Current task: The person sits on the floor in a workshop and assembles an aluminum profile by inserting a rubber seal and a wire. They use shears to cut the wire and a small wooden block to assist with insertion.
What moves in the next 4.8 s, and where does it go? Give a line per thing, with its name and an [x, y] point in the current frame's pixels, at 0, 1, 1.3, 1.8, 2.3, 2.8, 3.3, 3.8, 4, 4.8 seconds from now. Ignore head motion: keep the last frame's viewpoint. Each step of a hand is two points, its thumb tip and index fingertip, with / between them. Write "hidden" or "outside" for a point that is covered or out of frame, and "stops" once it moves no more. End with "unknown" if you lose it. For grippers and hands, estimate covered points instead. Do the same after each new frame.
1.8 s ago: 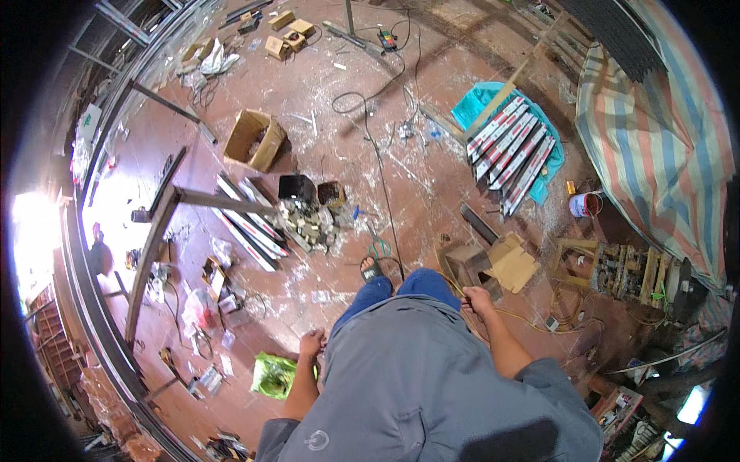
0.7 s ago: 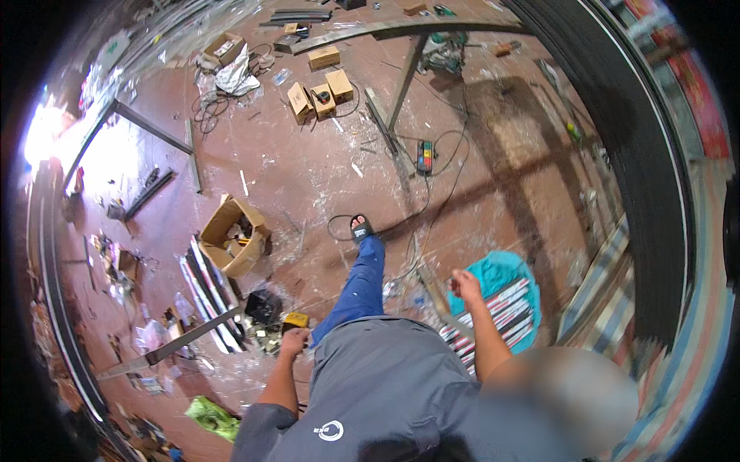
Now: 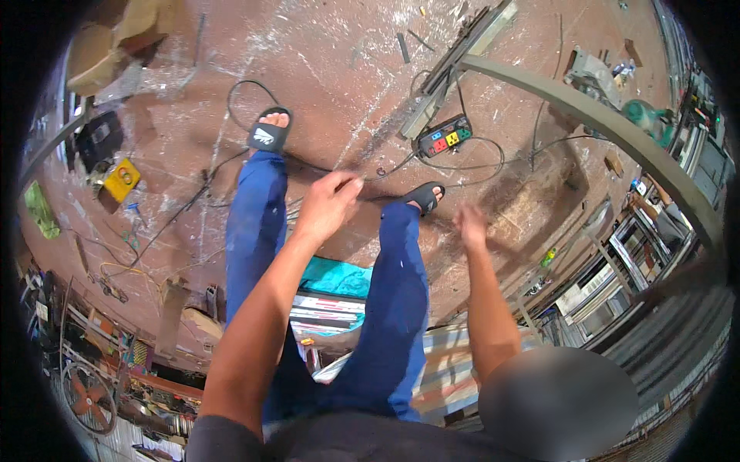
black power plug with cord: [465, 213] [458, 141] [456, 137] [453, 134] [455, 135] [457, 138] [455, 138] [457, 140] [449, 136] [440, 146]
left hand: [357, 185]/[357, 185] [380, 205]/[377, 208] [378, 203]/[374, 207] [378, 205]/[375, 207] [381, 205]/[379, 207] [392, 199]/[390, 204] [392, 193]/[389, 197] [387, 197]/[386, 202] [379, 199]/[380, 202] [368, 198]/[370, 204]
right hand: [461, 203]/[457, 209] [464, 147]/[462, 147] [460, 145]/[460, 145] [455, 140]/[458, 143] [457, 139]/[460, 141] [457, 140]/[469, 148] [459, 139]/[467, 146] [462, 142]/[467, 149] [456, 145]/[458, 148] [447, 153]/[451, 153]

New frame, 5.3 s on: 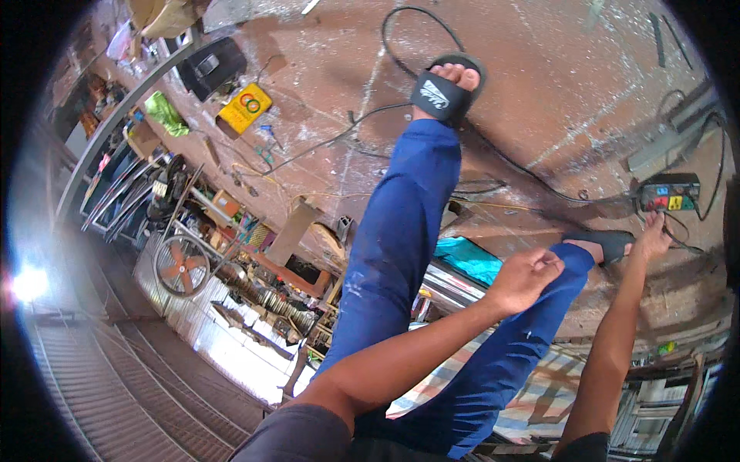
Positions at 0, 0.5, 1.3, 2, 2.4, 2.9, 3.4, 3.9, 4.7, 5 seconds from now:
left hand: [559, 267]/[554, 266] [560, 266]/[553, 268] [549, 261]/[547, 264] [548, 235]/[552, 237] [428, 271]/[448, 271] [356, 275]/[372, 263] [321, 354]/[331, 334] [258, 267]/[272, 261] [286, 288]/[295, 283] [243, 264]/[251, 258]
right hand: [661, 215]/[662, 215] [661, 212]/[661, 214] [648, 202]/[652, 209] [453, 296]/[455, 293] [400, 387]/[409, 380] [469, 448]/[488, 438] [544, 433]/[553, 421] [195, 427]/[207, 417] [101, 211]/[101, 206] [107, 220]/[110, 209]

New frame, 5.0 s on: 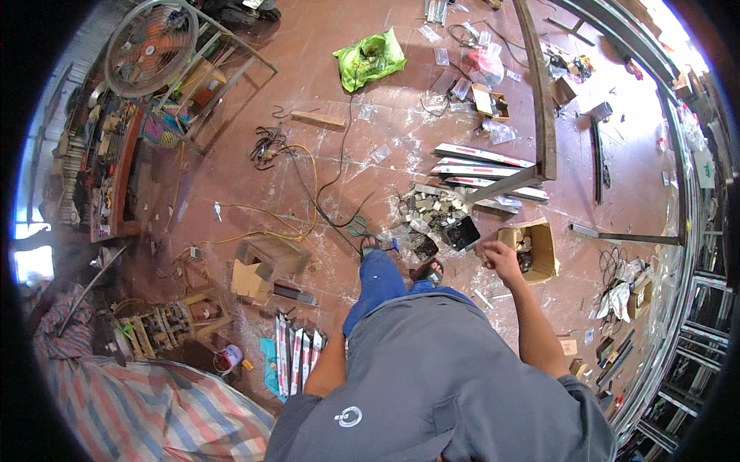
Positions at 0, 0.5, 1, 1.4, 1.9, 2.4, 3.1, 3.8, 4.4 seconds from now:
left hand: [359, 311]/[357, 309] [340, 182]/[340, 186] [353, 159]/[353, 162] [345, 248]/[351, 241] [362, 230]/[365, 222] [387, 178]/[387, 177] [417, 219]/[415, 216] [375, 239]/[372, 234] [350, 231]/[350, 227]
right hand: [487, 254]/[485, 247] [458, 283]/[458, 285] [401, 307]/[404, 303] [337, 334]/[333, 333] [339, 320]/[336, 318] [356, 301]/[352, 296] [306, 245]/[307, 242] [317, 324]/[319, 322] [320, 317]/[313, 315]

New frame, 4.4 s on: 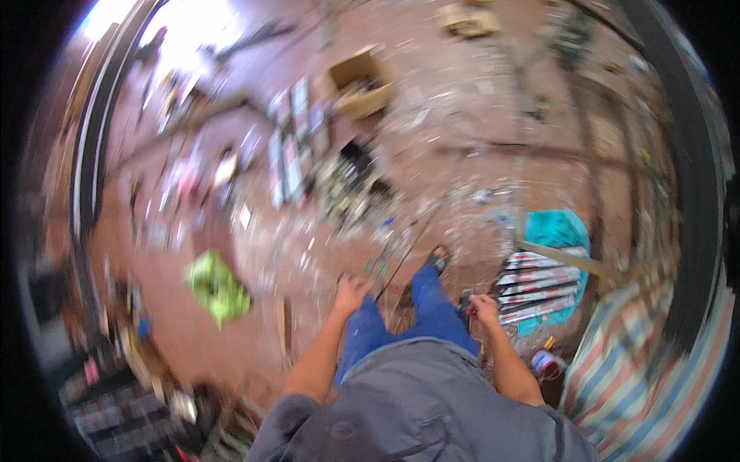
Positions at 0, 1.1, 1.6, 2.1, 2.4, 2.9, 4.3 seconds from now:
low brown wooden stool: hidden [428, 343] [439, 349] [410, 312] stops
left hand: [368, 286]/[365, 285] [356, 290]/[361, 290] [371, 280]/[373, 279] [377, 282]/[381, 281] [382, 279]/[386, 281] [389, 292]/[389, 296] [393, 267]/[396, 270]
right hand: [470, 296]/[469, 304] [428, 343]/[445, 336] [430, 343]/[443, 332] [404, 315]/[407, 302] [385, 301]/[391, 306] [420, 280]/[419, 283] [492, 351]/[494, 356]

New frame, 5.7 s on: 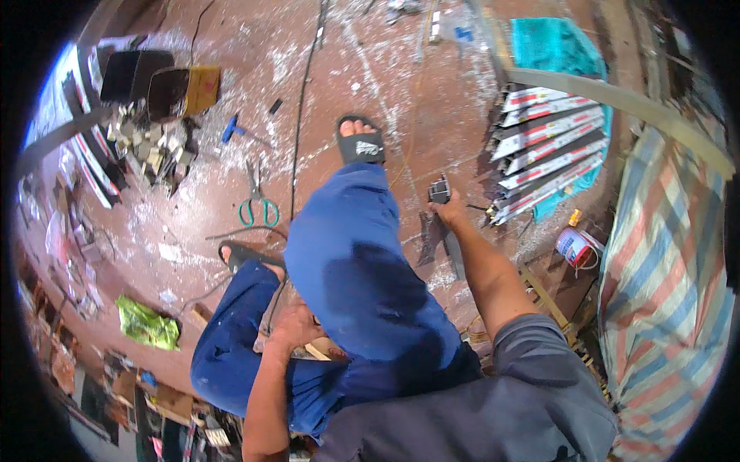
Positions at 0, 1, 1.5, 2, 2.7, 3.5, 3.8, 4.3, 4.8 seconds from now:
piece of brown cardboard: [318, 349] [317, 338] [364, 310] [328, 317] [333, 319] stops
short dark aluminum profile: [447, 229] hidden hidden hidden [413, 212] stops
long aluminum profile with white and red label: [546, 131] [546, 131] [546, 131] [546, 131] [555, 131] [637, 210] [655, 266] [652, 154] [110, 371]
left hand: [326, 327]/[320, 304] [376, 340]/[377, 341] [373, 349]/[369, 333] [334, 323]/[330, 308] [320, 324]/[314, 306] [306, 285]/[304, 275] [285, 278]/[271, 260] [328, 373]/[192, 430] [174, 392]/[148, 364]
right hand: [430, 205]/[453, 193] [448, 153]/[449, 138] [468, 180]/[472, 163] [444, 205]/[451, 196] [510, 139]/[503, 146] [675, 287]/[668, 288] [664, 414]/[668, 393] unknown

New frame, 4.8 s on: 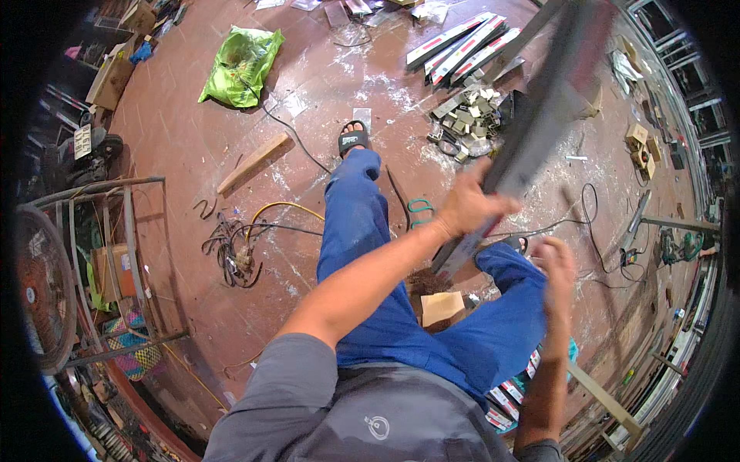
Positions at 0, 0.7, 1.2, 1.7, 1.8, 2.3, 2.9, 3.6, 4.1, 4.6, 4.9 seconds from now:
long aluminum profile with white and red label: [530, 144] [391, 68] [391, 98] [313, 240] [287, 262] [293, 235] [375, 235] [385, 234] [382, 228] [377, 186] [390, 145]
black rubber seal strip: [400, 199] [397, 195] [441, 237] [515, 219] [548, 229] [511, 212] [485, 284] [487, 297] [480, 322] [476, 305] [473, 276]
left hand: [514, 206]/[505, 174] [373, 114]/[355, 109] [413, 159]/[396, 140] [376, 219]/[356, 183] [347, 214]/[326, 178] [256, 180]/[277, 158] [307, 157]/[318, 148] [307, 158]/[315, 147] [313, 154]/[319, 144] [341, 136]/[341, 133] [376, 131]/[363, 126]
right hand: [544, 249]/[541, 242] [397, 200]/[405, 197] [466, 229]/[460, 233] [577, 244]/[571, 234] [614, 278]/[609, 266] [655, 338]/[652, 337] [510, 304]/[506, 299] [505, 318]/[514, 322] [503, 317]/[501, 308] [528, 295]/[523, 304] [524, 271]/[518, 275]

